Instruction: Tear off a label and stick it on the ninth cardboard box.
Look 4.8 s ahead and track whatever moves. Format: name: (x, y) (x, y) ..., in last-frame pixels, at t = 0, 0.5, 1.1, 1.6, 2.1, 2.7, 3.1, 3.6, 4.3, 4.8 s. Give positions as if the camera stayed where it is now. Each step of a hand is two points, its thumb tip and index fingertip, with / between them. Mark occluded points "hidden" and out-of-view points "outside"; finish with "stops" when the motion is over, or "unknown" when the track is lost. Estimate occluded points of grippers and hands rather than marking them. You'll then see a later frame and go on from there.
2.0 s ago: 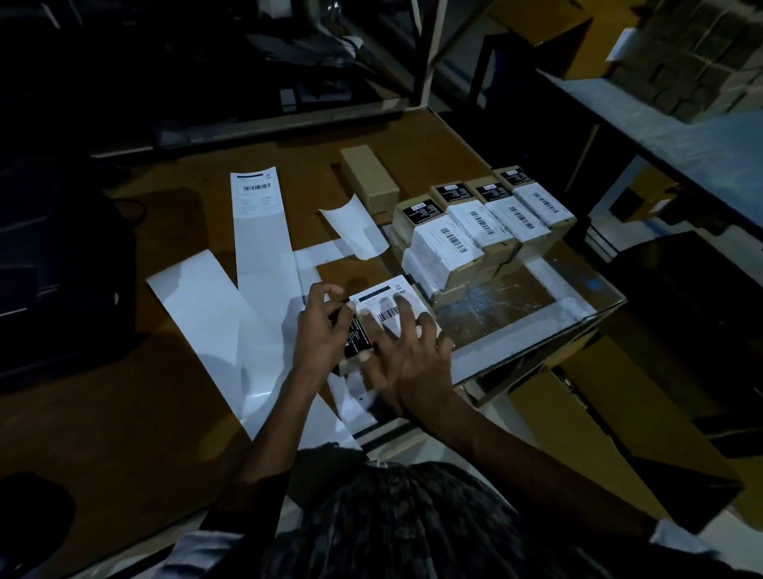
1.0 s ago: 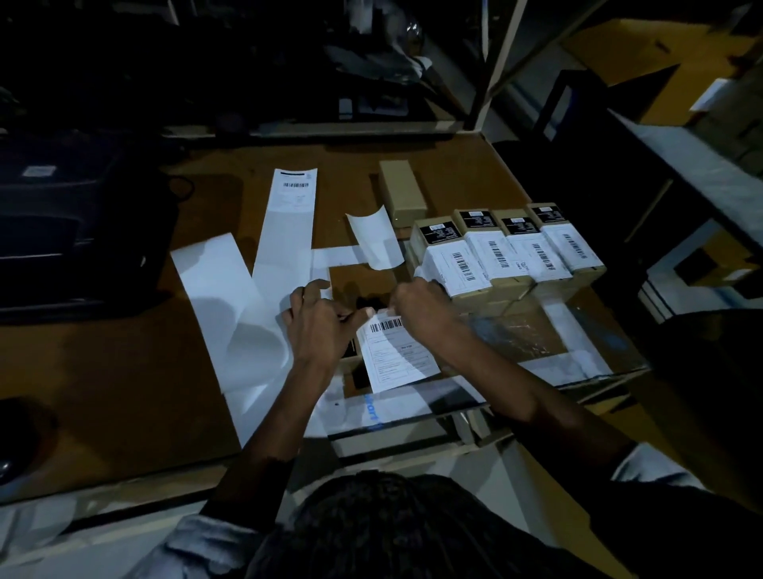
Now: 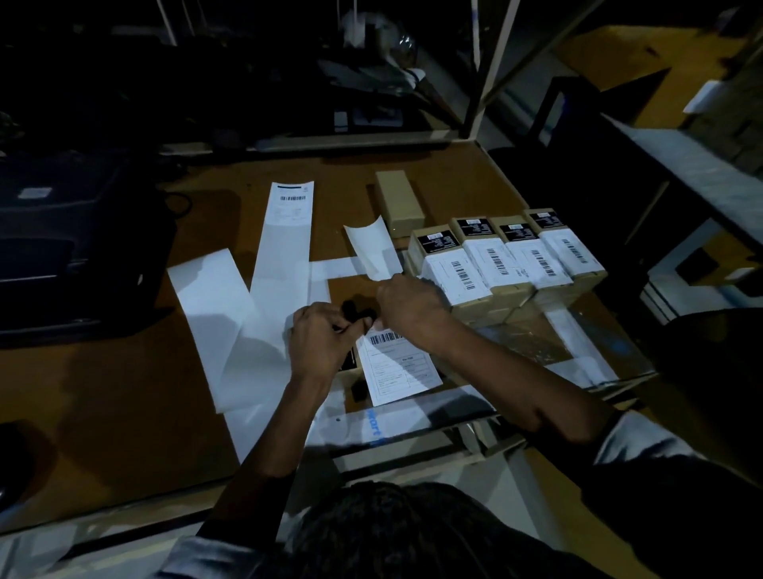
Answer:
small cardboard box with black sticker: (367, 351) (367, 352) (369, 352) (372, 349) (363, 332) (362, 327) (364, 317) (365, 312) (363, 313) (366, 306)
white barcode shipping label: (397, 361) (397, 361) (396, 361) (395, 362) (387, 337) (384, 324) (382, 310) (379, 302) (380, 305) (381, 297)
left hand: (366, 319)/(350, 334) (363, 318)/(348, 334) (372, 323)/(361, 316) (387, 360)/(362, 308) (384, 325)/(363, 280) (382, 317)/(368, 275) (382, 313)/(362, 276) (381, 318)/(361, 266) (372, 326)/(361, 271) (372, 322)/(360, 272)
right hand: (379, 319)/(387, 303) (382, 315)/(388, 302) (394, 330)/(384, 317) (407, 364)/(400, 316) (397, 328)/(394, 312) (402, 334)/(384, 278) (397, 326)/(393, 280) (400, 324)/(398, 268) (405, 314)/(413, 289) (395, 351)/(388, 301)

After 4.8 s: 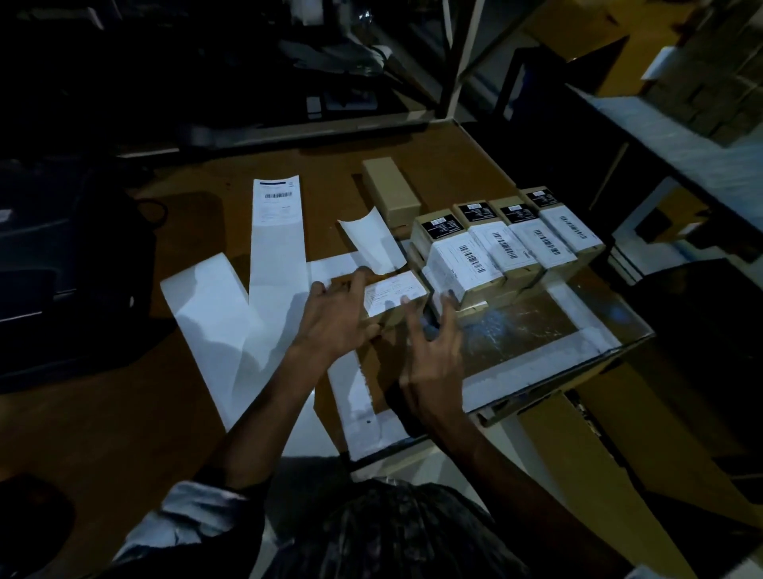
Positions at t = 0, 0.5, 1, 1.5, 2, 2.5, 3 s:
small cardboard box with black sticker: (380, 303) (375, 304) (375, 301) (372, 301) (383, 329) (390, 347) (413, 307)
white barcode shipping label: (395, 293) (389, 294) (386, 294) (386, 293) (402, 326) (400, 348) (420, 315)
left hand: (389, 319)/(370, 269) (380, 326)/(363, 268) (375, 326)/(359, 267) (376, 326)/(357, 266) (382, 355)/(383, 292) (379, 368)/(344, 311) (384, 318)/(381, 299)
right hand: (418, 346)/(408, 298) (408, 349)/(398, 307) (398, 302)/(394, 275) (383, 295)/(382, 278) (423, 327)/(430, 298) (411, 373)/(429, 341) (426, 358)/(435, 342)

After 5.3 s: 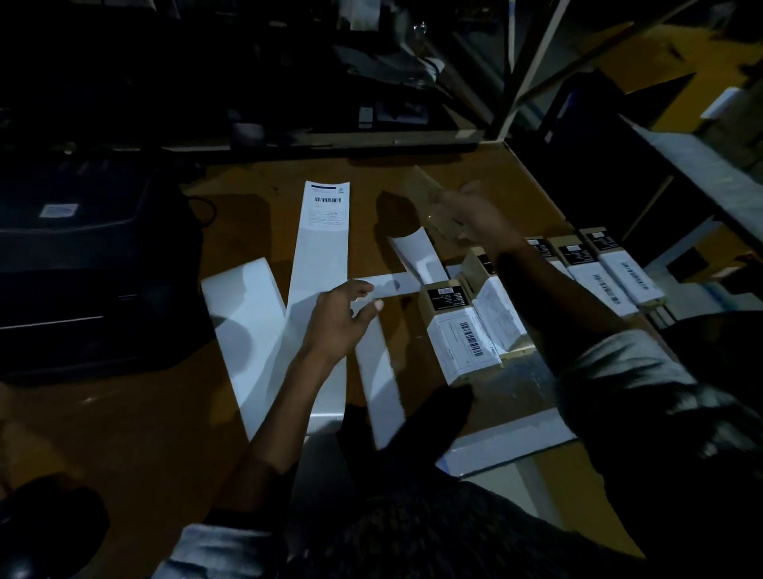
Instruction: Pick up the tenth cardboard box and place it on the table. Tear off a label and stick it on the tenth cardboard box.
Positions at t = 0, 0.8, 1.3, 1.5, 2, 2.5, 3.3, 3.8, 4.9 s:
small cardboard box with black sticker: (434, 203) (412, 323) (384, 373) (381, 364) (393, 355) (388, 355) (360, 358) stops
white barcode shipping label: (325, 207) (325, 207) (325, 207) (325, 207) (325, 207) (325, 207) (325, 207) (325, 207) (321, 191)
left hand: (380, 301)/(373, 285) (401, 371)/(361, 323) (366, 445)/(341, 390) (398, 445)/(340, 385) (410, 434)/(384, 399) (336, 379)/(334, 365) (325, 389)/(318, 335) (334, 372)/(311, 327) (308, 240)/(299, 226)
right hand: (433, 196)/(435, 206) (413, 360)/(406, 356) (428, 413)/(439, 373) (423, 382)/(435, 359) (370, 378)/(413, 345) (359, 427)/(421, 344) (409, 392)/(391, 329) (390, 375)/(366, 318) (318, 226)/(322, 228)

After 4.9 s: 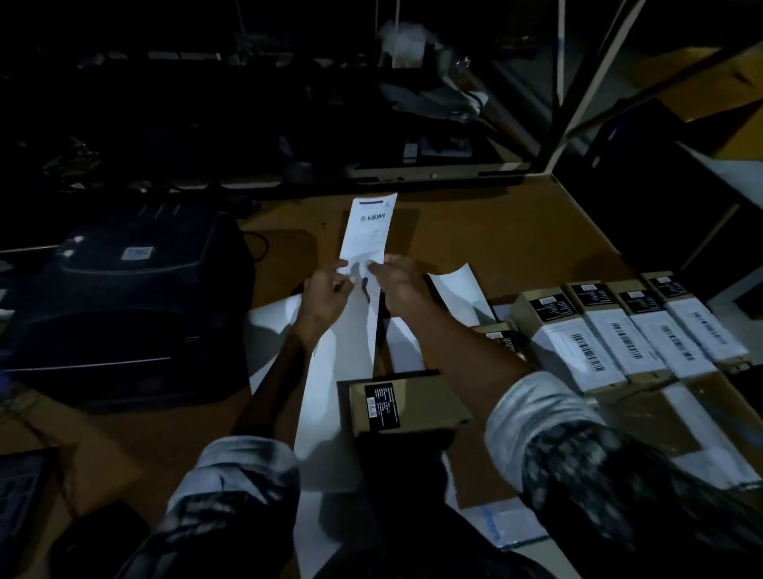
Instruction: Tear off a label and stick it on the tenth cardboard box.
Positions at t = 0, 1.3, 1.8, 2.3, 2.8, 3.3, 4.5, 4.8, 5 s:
white barcode shipping label: (368, 229) (381, 176) (378, 171) (388, 186) (393, 175) (380, 175) (412, 267) (432, 265) (428, 310)
long white label backing strip: (339, 358) (345, 385) (347, 391) (346, 385) (348, 369) (361, 325) (315, 416) stops
left hand: (356, 279)/(346, 264) (371, 267)/(346, 216) (385, 272)/(384, 248) (389, 269)/(386, 259) (365, 237)/(367, 238) (331, 126)/(332, 138) (421, 310)/(423, 298) (446, 329)/(432, 311) (411, 267)/(383, 241)
right hand: (365, 264)/(368, 265) (392, 285)/(386, 271) (392, 277)/(381, 268) (391, 279)/(379, 274) (402, 272)/(397, 258) (409, 269)/(404, 262) (424, 281)/(421, 292) (460, 300)/(456, 293) (454, 338)/(457, 323)

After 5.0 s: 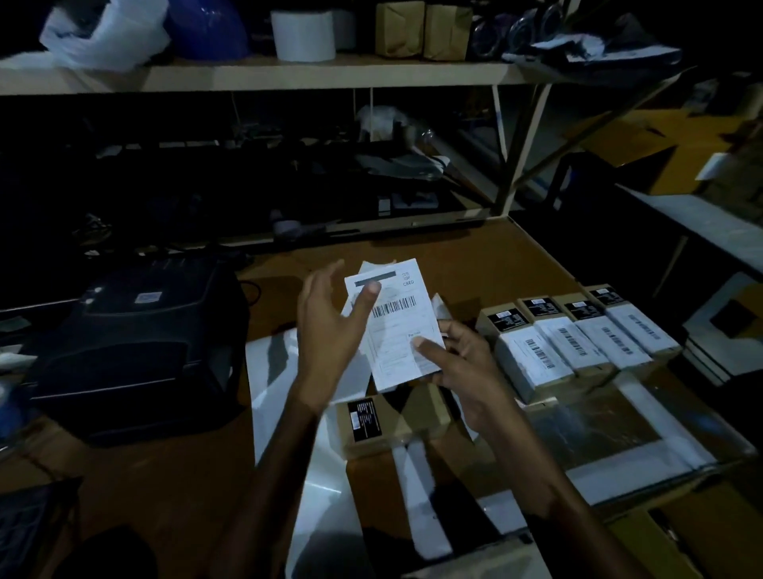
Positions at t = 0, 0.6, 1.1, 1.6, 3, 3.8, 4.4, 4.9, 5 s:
white barcode shipping label: (395, 322) (412, 390) (424, 403) (403, 406) (416, 418) (416, 420) stops
left hand: (372, 281)/(350, 265) (402, 341)/(401, 344) (413, 357)/(407, 359) (394, 362)/(385, 367) (410, 379)/(400, 379) (409, 383)/(395, 382) (409, 386)/(397, 383) (399, 397)/(362, 359) (393, 398)/(362, 358)
right hand: (415, 340)/(418, 329) (417, 422)/(425, 413) (422, 432)/(419, 433) (405, 436)/(412, 439) (416, 438)/(447, 431) (417, 440)/(446, 432) (417, 443)/(447, 434) (408, 453)/(431, 452) (418, 467)/(437, 466)

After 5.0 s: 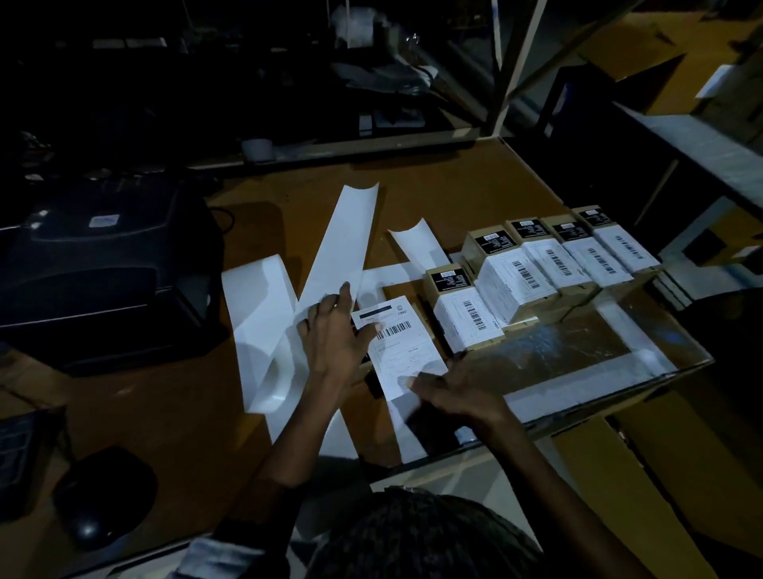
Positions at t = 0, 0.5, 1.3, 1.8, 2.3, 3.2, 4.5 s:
small cardboard box with black sticker: (370, 349) (366, 350) (375, 353) (375, 351) (374, 351) (369, 352) (378, 332)
left hand: (378, 322)/(346, 283) (363, 324)/(339, 283) (369, 324)/(363, 310) (367, 321)/(359, 315) (368, 320)/(362, 313) (373, 318)/(349, 332) (388, 322)/(370, 297)
right hand: (403, 383)/(421, 382) (389, 333)/(390, 301) (400, 321)/(384, 308) (392, 321)/(386, 308) (381, 321)/(378, 311) (380, 322)/(379, 313) (403, 324)/(399, 305)

